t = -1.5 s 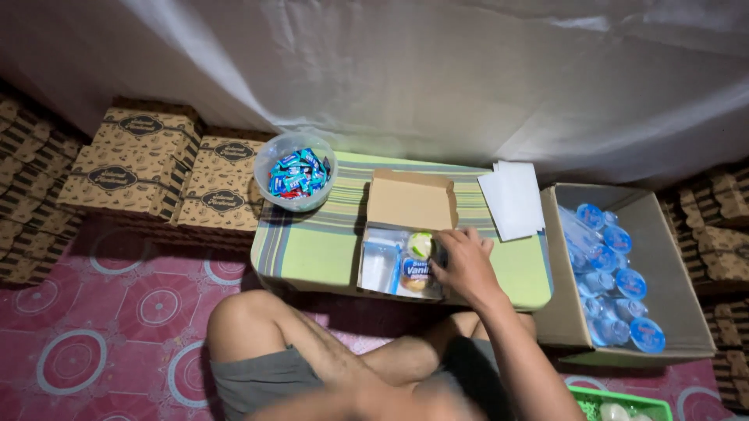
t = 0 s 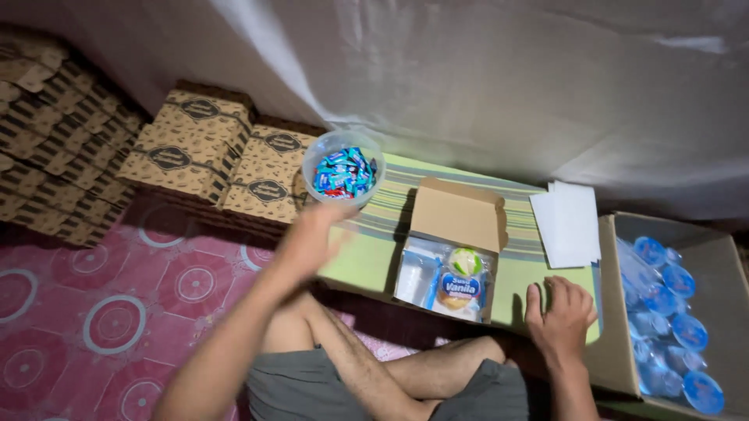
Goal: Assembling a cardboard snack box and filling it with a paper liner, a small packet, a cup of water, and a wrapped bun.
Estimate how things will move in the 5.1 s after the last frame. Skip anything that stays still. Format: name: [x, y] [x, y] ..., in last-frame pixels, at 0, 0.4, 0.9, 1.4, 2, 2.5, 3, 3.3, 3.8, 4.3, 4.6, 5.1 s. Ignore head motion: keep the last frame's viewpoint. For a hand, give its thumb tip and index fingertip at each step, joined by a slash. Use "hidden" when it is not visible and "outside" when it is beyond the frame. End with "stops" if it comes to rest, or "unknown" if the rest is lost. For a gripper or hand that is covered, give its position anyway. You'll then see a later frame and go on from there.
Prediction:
patterned cardboard snack box: [449, 257] [449, 257] [449, 257] [449, 257] [449, 257] [449, 257] [449, 257] [449, 257] [457, 256] [463, 264] [462, 277] [460, 288]
small blue candy packet: hidden hidden [340, 160] [469, 305] [474, 283] [471, 283] [469, 291] [473, 294] [473, 294] [473, 294] [473, 294] hidden
left hand: [346, 233]/[352, 214] [344, 179]/[343, 174] [341, 168]/[337, 159] [458, 305]/[463, 299] [460, 288]/[462, 284] [457, 292]/[452, 280] [460, 279]/[458, 269] [400, 208]/[404, 214] [432, 220]/[423, 215] [420, 237]/[420, 222] [397, 262]/[423, 229] [387, 278]/[424, 264]
right hand: [532, 292]/[548, 280] [526, 293]/[542, 279] [521, 291]/[540, 277] [480, 312]/[477, 303] [477, 300]/[474, 292] [475, 298]/[468, 291] [485, 302]/[480, 282] [525, 248]/[516, 245] [498, 234]/[500, 232] [511, 260]/[513, 243] [513, 284]/[512, 258] [508, 318]/[498, 285]

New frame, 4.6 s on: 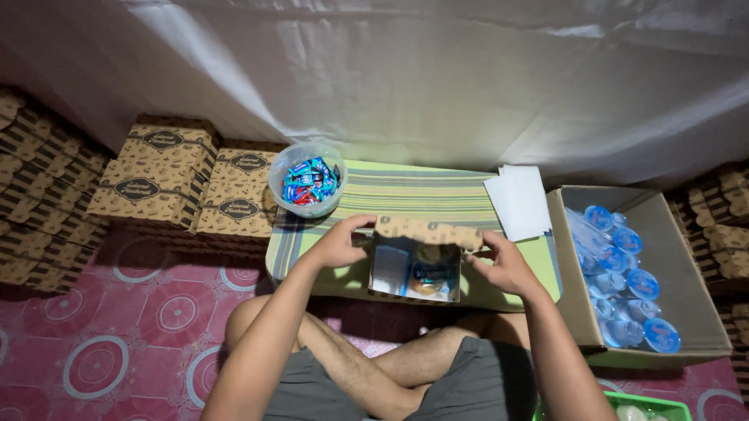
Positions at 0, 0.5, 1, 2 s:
patterned cardboard snack box: [419, 257] [416, 266] [414, 269] [409, 271]
left hand: [362, 254]/[383, 221] [354, 270]/[385, 252] [393, 271]/[382, 236] [387, 273]/[366, 237]
right hand: [469, 260]/[465, 238] [467, 291]/[454, 263] [453, 299]/[460, 268] [447, 291]/[457, 267]

